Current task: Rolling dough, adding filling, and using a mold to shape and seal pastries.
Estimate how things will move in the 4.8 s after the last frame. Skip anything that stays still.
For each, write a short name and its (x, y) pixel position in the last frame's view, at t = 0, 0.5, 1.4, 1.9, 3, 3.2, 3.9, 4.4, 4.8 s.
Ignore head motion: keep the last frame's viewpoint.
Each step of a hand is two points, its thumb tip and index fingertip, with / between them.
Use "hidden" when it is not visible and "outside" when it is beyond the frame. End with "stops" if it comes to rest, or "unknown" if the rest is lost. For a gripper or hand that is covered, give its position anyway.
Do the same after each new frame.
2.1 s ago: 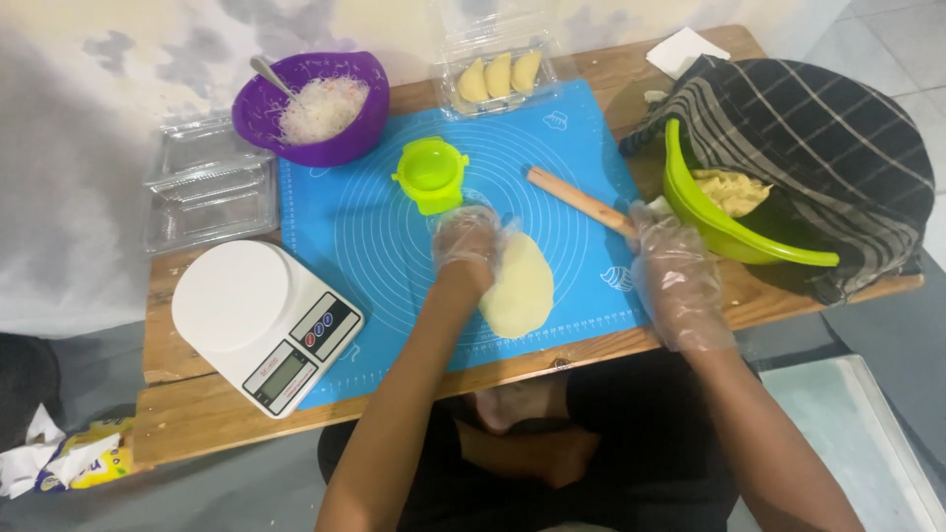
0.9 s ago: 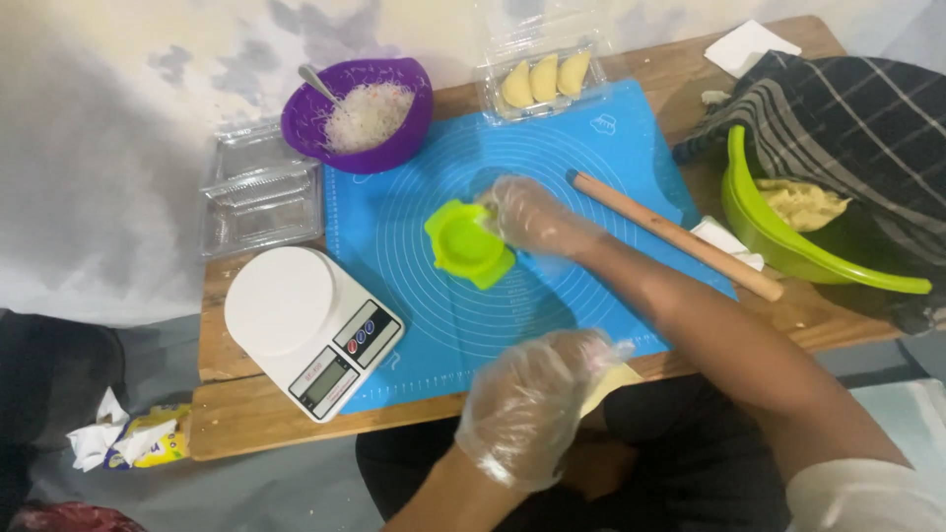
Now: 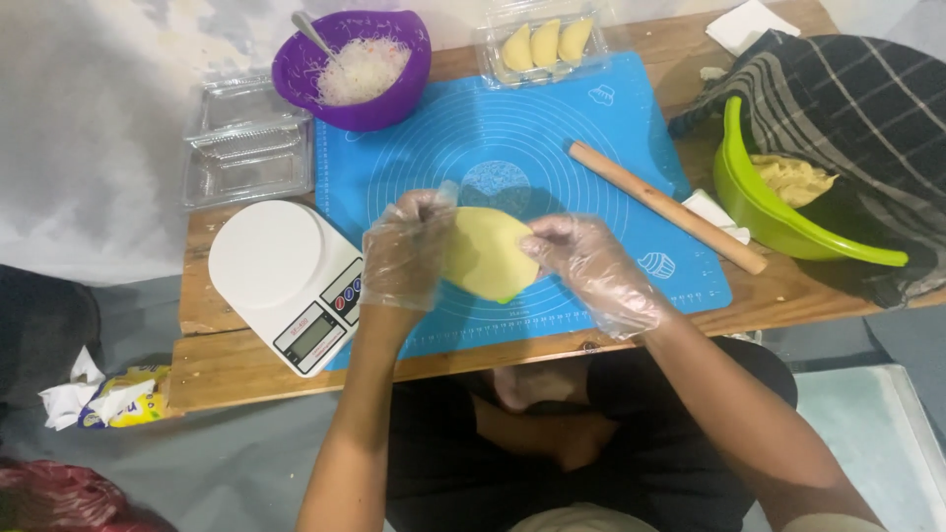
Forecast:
green pastry mold: (500, 293) (500, 293) (488, 271) (491, 269) (487, 259) (494, 256) (499, 257) (503, 258) (488, 266)
left hand: (441, 251)/(446, 217) (452, 212)/(449, 219) (485, 266)/(470, 228) (473, 229)/(460, 233) (472, 277)/(486, 237) (479, 288)/(485, 250) (482, 255)/(493, 220) (488, 253)/(493, 214) (484, 279)/(472, 231)
right hand: (517, 245)/(515, 232) (500, 235)/(495, 225) (517, 279)/(503, 230) (515, 250)/(505, 206) (462, 276)/(505, 207) (472, 313)/(507, 246) (509, 262)/(514, 222) (529, 233)/(524, 215) (524, 269)/(522, 220)

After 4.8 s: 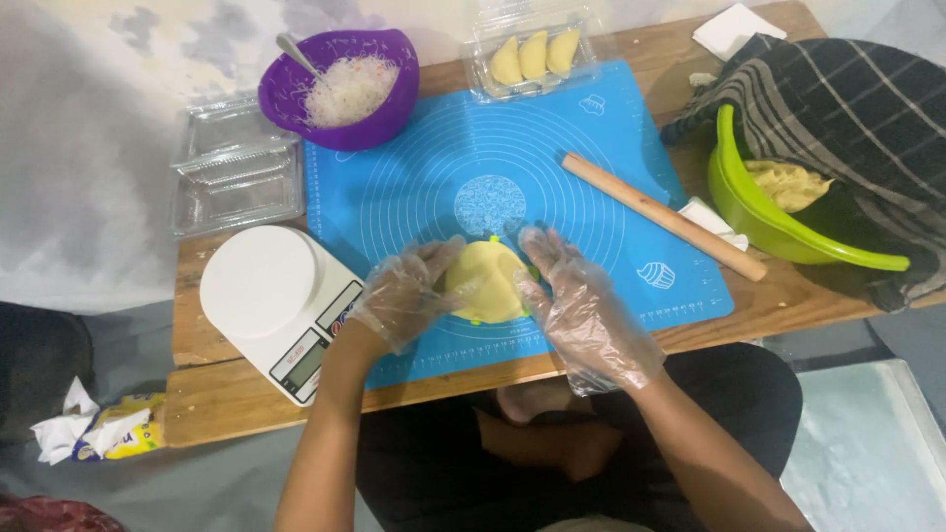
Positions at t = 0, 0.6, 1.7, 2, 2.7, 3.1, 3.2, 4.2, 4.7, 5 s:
left hand: (482, 295)/(468, 245) (485, 322)/(460, 260) (501, 351)/(458, 292) (479, 301)/(446, 255) (495, 309)/(449, 256) (490, 308)/(451, 259) (490, 303)/(456, 250) (451, 283)/(441, 246) (471, 307)/(443, 258) (419, 274)/(428, 238)
right hand: (522, 284)/(519, 234) (508, 314)/(522, 254) (494, 332)/(538, 273) (517, 280)/(530, 236) (495, 308)/(530, 227) (494, 305)/(543, 213) (490, 304)/(536, 213) (537, 261)/(524, 221) (521, 293)/(545, 225) (531, 343)/(563, 267)

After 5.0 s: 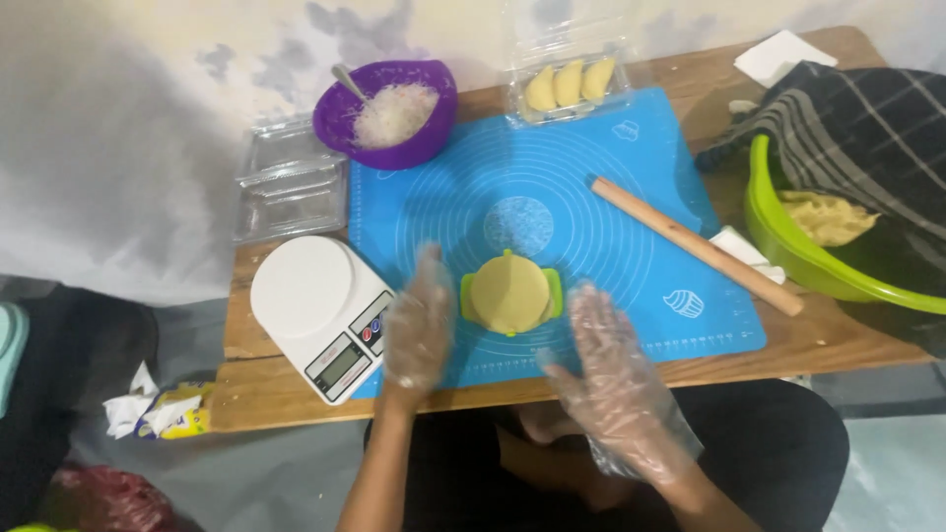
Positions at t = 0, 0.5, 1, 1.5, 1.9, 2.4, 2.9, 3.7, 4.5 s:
purple bowl of filling: (386, 114) (386, 114) (380, 115) (394, 130) (423, 199) (420, 218) (396, 223) stops
metal spoon: (352, 84) (352, 84) (352, 84) (352, 105) (370, 165) (352, 192) (416, 169) (426, 204) (433, 211)
left hand: (438, 291)/(447, 259) (356, 147)/(357, 150) (375, 139)/(371, 137) (403, 172)/(388, 152) (438, 249)/(426, 239) (445, 268)/(452, 254) (431, 266)/(433, 249) (437, 258)/(415, 242) (427, 264)/(367, 254)
right hand: (542, 363)/(577, 291) (572, 353)/(611, 286) (571, 346)/(591, 286) (571, 352)/(587, 293) (538, 293)/(531, 263) (379, 211)/(386, 222) (400, 178)/(402, 174) (411, 184)/(421, 178) (420, 204)/(423, 191)

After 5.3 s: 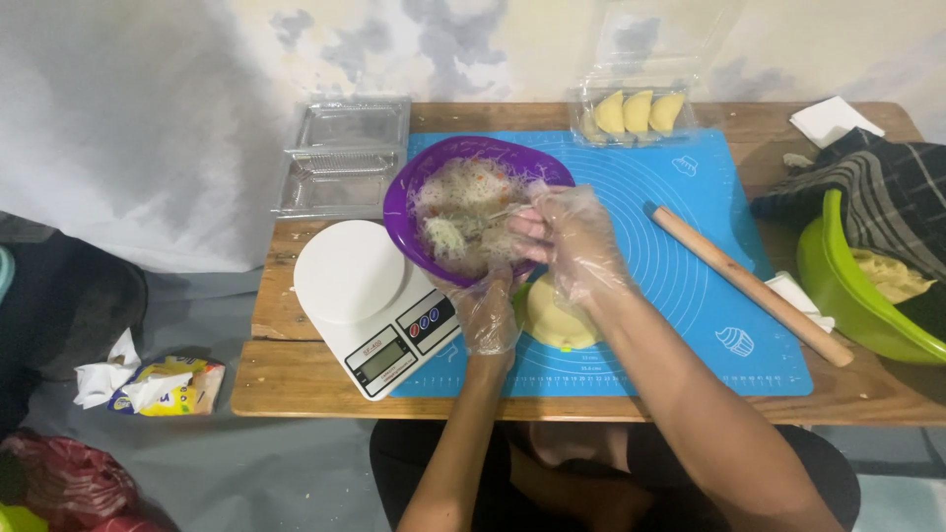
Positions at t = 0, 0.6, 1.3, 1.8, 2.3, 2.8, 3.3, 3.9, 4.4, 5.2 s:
purple bowl of filling: (477, 213) (480, 210) (476, 208) (477, 210) (487, 191) (479, 150) (474, 139) stops
metal spoon: (503, 219) (573, 191) (643, 280) (650, 283) (544, 202) (520, 147) stops
spoonful of shredded filling: (446, 236) (519, 205) (576, 291) (573, 295) (573, 295) (559, 291) (564, 293) (564, 293) (568, 300) (568, 300)
left hand: (518, 247)/(441, 231) (527, 234)/(447, 230) (524, 247)/(458, 233) (518, 247)/(464, 235) (512, 229)/(497, 217) (494, 182)/(465, 189) (486, 161)/(441, 174) (477, 160)/(428, 173) (470, 155)/(425, 184) (552, 270)/(549, 241)
right hand: (537, 197)/(540, 189) (617, 177)/(621, 174) (657, 256)/(660, 262) (660, 254)/(655, 260) (600, 163)/(608, 150) (558, 284)/(570, 302) (563, 281)/(559, 289) (581, 274)/(577, 268) (537, 172)/(545, 193) (636, 249)/(637, 235)

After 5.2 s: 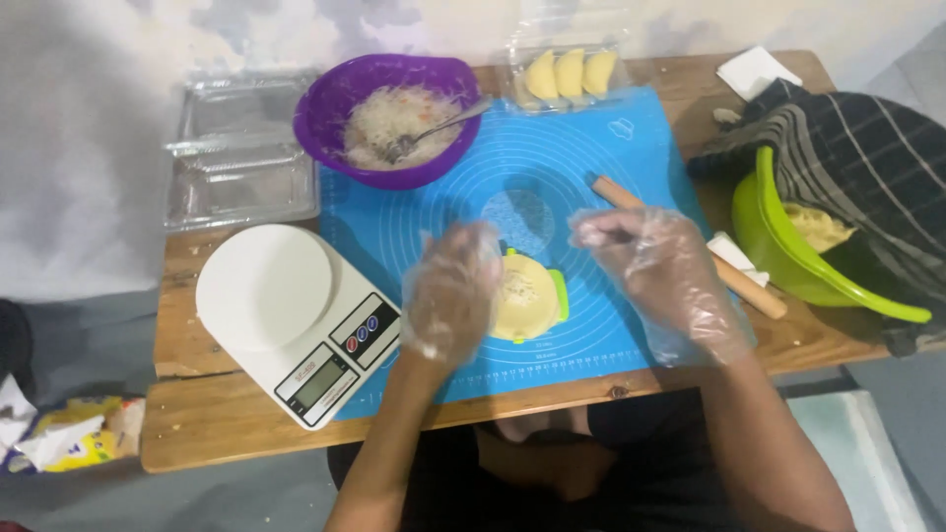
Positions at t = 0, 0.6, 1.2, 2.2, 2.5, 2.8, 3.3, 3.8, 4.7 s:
flat dough sheet: (522, 297) (532, 293) (543, 292) (547, 311) stops
green pastry mold: (522, 297) (532, 293) (540, 293) (545, 310) stops
spoonful of shredded filling: (517, 288) (517, 288) (520, 284) (527, 305) stops
left hand: (495, 260)/(489, 227) (530, 327)/(529, 302) (511, 279)/(493, 267) (528, 302)/(512, 270) (536, 320)/(535, 278) (534, 309)/(542, 277) (526, 306)/(561, 293) (528, 321)/(539, 303) (538, 335)/(541, 291)
right hand: (582, 234)/(582, 218) (624, 276)/(615, 265) (600, 289)/(592, 253) (602, 311)/(586, 283) (607, 308)/(591, 281) (606, 309)/(588, 285) (602, 307)/(587, 282) stops

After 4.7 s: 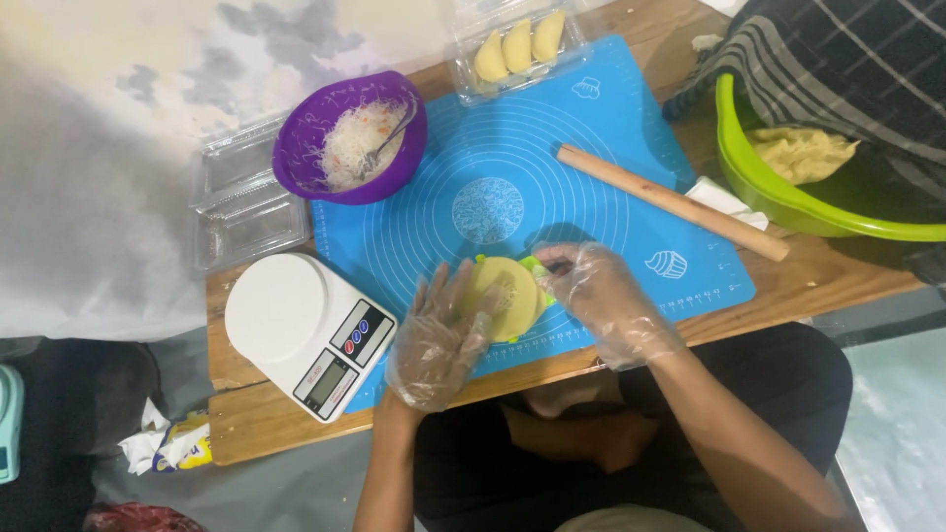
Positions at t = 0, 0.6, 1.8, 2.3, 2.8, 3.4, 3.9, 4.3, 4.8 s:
flat dough sheet: (503, 299) (501, 297) (498, 295) (498, 297) (498, 297) (502, 299) (497, 301) (495, 302) (488, 310)
spoonful of shredded filling: (504, 294) (501, 296) hidden (498, 297) (497, 297) (496, 299) (495, 301) (495, 301) (487, 309)
left hand: (491, 324)/(500, 280) (488, 336)/(483, 280) (536, 336)/(516, 284) (516, 352)/(477, 304) (517, 331)/(480, 282) (501, 316)/(477, 266) (475, 327)/(465, 285) (474, 325)/(480, 308) (464, 332)/(436, 294)

